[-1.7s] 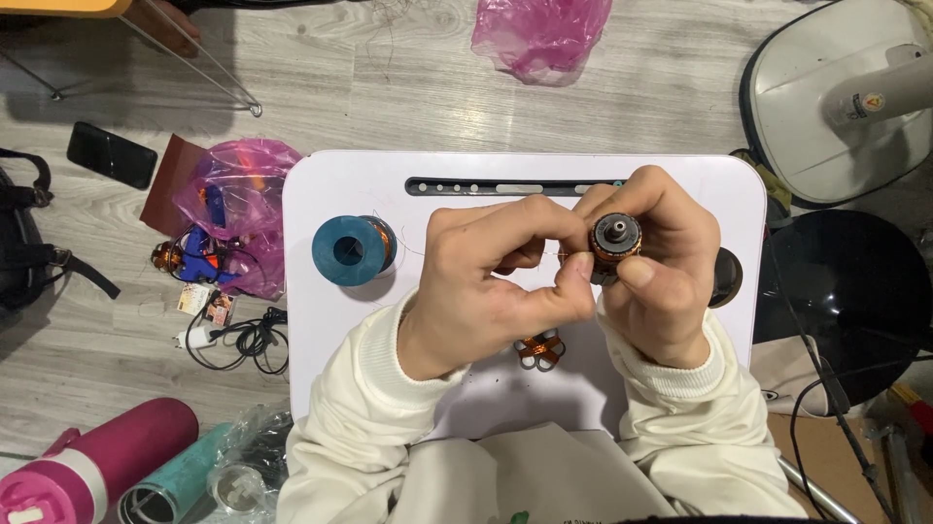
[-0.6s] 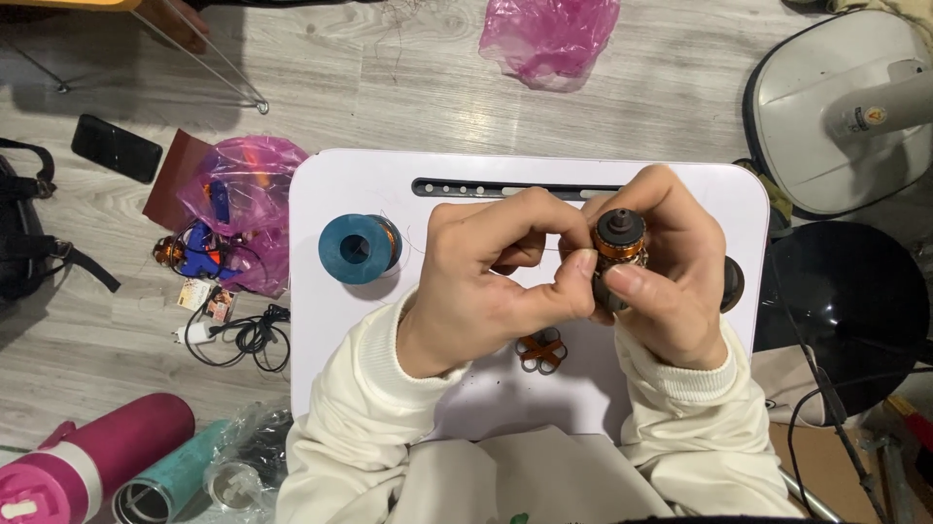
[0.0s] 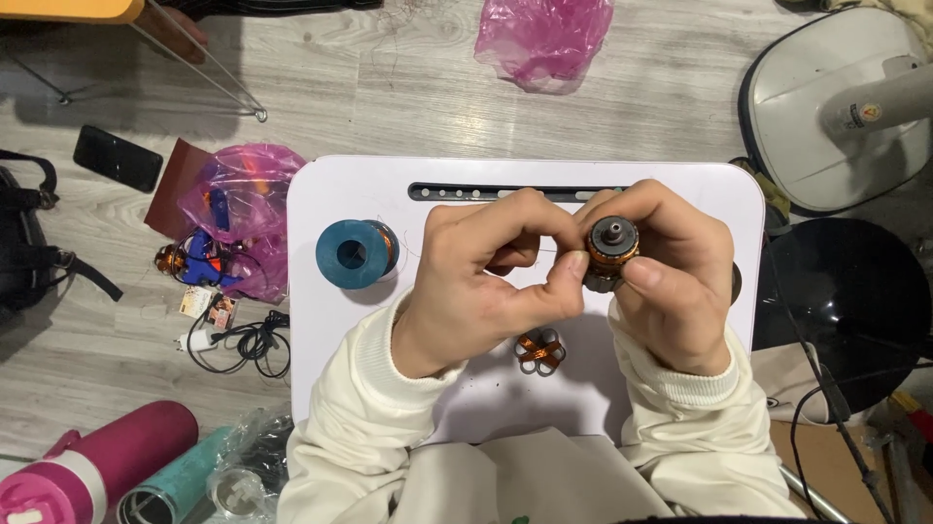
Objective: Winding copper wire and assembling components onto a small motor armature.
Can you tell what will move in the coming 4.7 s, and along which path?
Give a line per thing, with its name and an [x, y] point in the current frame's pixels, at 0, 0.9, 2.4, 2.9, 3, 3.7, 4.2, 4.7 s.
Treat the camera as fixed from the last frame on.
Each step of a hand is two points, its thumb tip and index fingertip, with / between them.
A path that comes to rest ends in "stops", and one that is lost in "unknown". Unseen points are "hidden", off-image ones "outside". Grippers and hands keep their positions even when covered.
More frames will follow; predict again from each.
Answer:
right hand: [636, 275]/[596, 235] [626, 277]/[608, 234] [622, 283]/[614, 236] stops

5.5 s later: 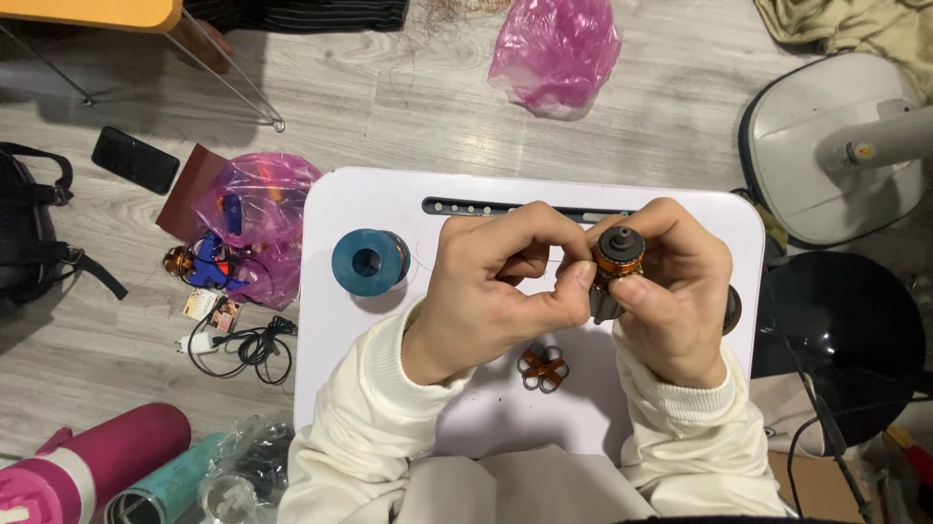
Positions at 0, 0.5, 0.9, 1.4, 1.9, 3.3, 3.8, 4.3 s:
small motor armature with copper windings: [617, 262] [618, 266] [621, 270] stops
thin copper wire strand: [555, 261] [558, 265] [561, 268] [561, 275] stops
left hand: [581, 286]/[577, 266] [585, 288]/[578, 272] [587, 294]/[577, 277] [588, 300]/[574, 284] stops
right hand: [620, 291]/[620, 256] [637, 285]/[610, 262] [653, 287]/[599, 269] [648, 297]/[601, 274] [651, 309]/[601, 278] [647, 302]/[603, 280] stops

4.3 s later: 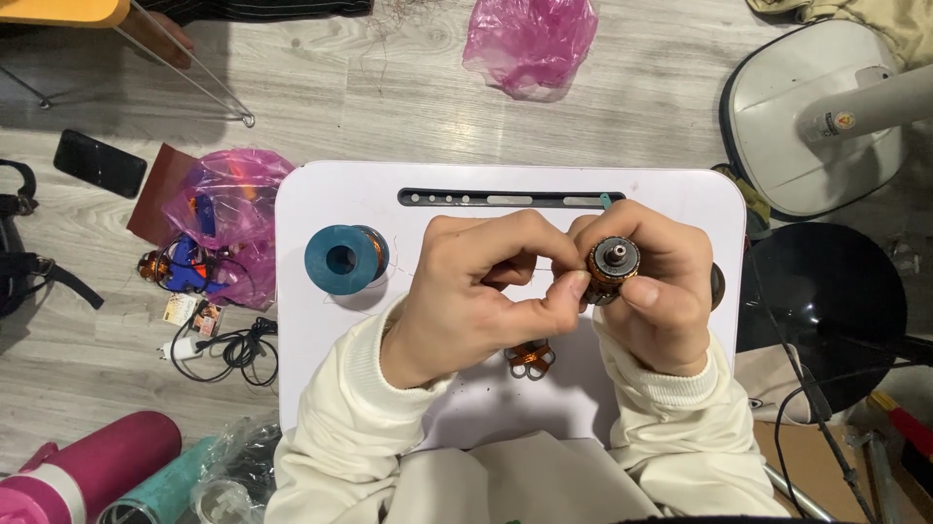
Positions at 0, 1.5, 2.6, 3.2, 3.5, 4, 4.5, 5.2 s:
right hand: [632, 292]/[588, 265] [627, 298]/[586, 268] [634, 302]/[588, 271] [629, 300]/[585, 266] [608, 294]/[619, 247] [603, 285]/[591, 242] [624, 283]/[594, 242] [634, 297]/[598, 260]

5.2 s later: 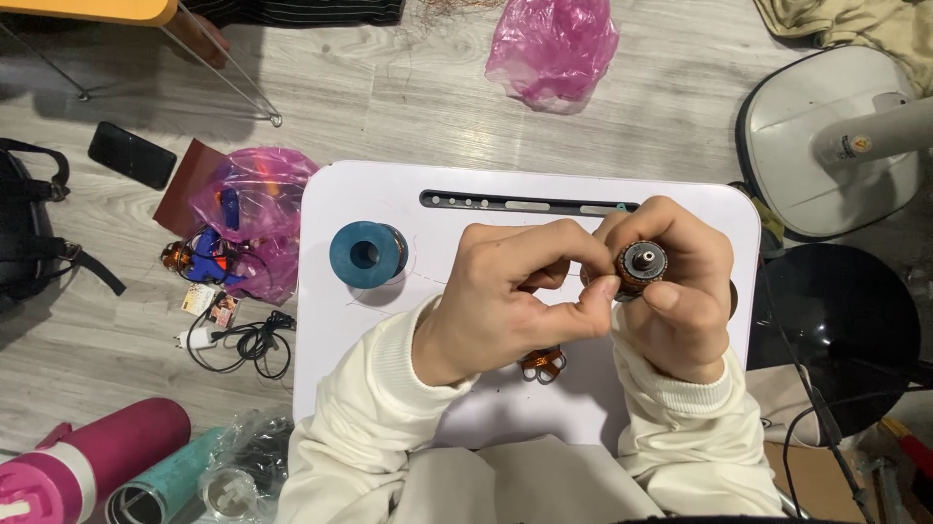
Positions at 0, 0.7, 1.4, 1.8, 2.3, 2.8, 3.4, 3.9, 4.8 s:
small motor armature with copper windings: [640, 266] [641, 268] [640, 275] [622, 255] [633, 260] [639, 273] [636, 266] [617, 247] [625, 245]
left hand: [602, 293]/[599, 277] [602, 298]/[598, 279] [600, 305]/[594, 289] [585, 292]/[580, 272] [592, 294]/[589, 278] [600, 303]/[594, 294] [595, 304]/[593, 283] [580, 268]/[591, 248] [604, 257]/[594, 265]
right hand: [653, 296]/[618, 261] [646, 299]/[625, 265] [629, 304]/[624, 255] [607, 289]/[628, 244] [637, 290]/[624, 237] [645, 305]/[634, 252] [638, 298]/[632, 251] [620, 275]/[613, 238] [630, 271]/[609, 235]

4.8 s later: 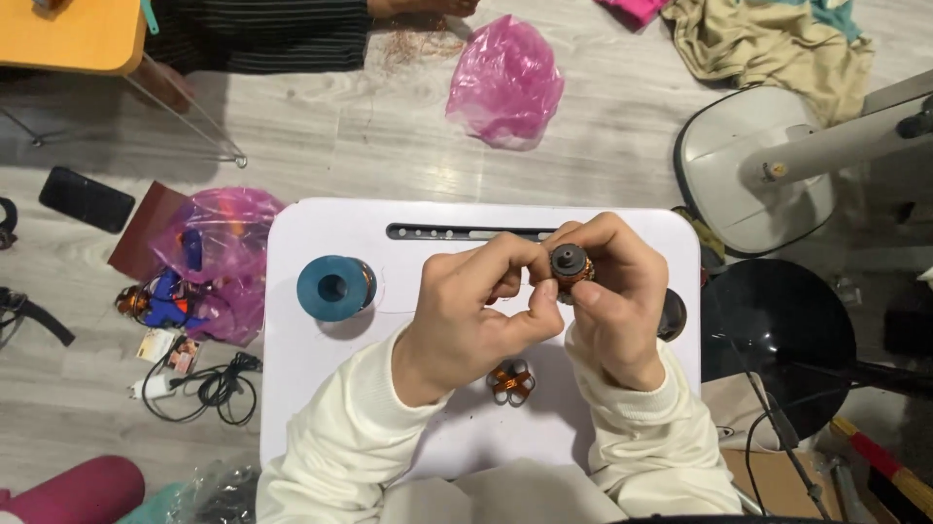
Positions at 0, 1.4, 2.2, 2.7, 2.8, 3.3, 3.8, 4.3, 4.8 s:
left hand: [551, 277]/[543, 284] [558, 288]/[552, 288] [548, 286]/[538, 286] [554, 291]/[546, 295] [555, 291]/[546, 295] [557, 295]/[547, 295] [560, 300]/[551, 301] [557, 298]/[546, 298] [554, 300]/[546, 294]
right hand: [575, 289]/[557, 261] [567, 302]/[576, 257] [574, 288]/[563, 252] [574, 299]/[566, 262] [571, 299]/[567, 262] [569, 303]/[564, 262] [571, 308]/[564, 266] [578, 301]/[568, 267] [576, 293]/[569, 265]

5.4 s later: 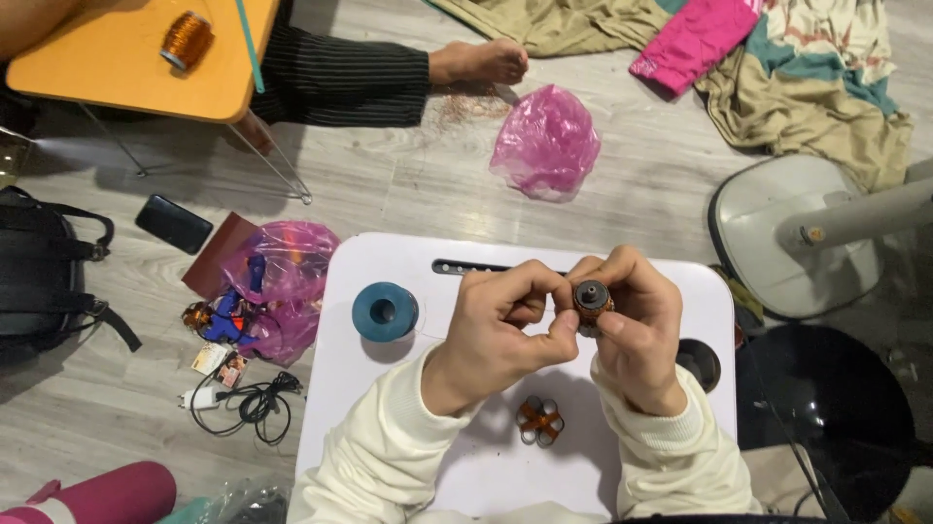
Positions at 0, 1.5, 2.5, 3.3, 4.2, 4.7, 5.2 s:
left hand: [578, 319]/[564, 321] [566, 325]/[562, 315] [565, 300]/[551, 301] [566, 308]/[558, 306] [563, 321]/[559, 305] [558, 317]/[553, 310] [557, 304]/[551, 302]
right hand: [597, 323]/[582, 298] [569, 328]/[596, 285] [555, 312]/[573, 277] [585, 315]/[576, 287] [577, 322]/[584, 299] [565, 329]/[569, 294] [546, 320]/[578, 280]

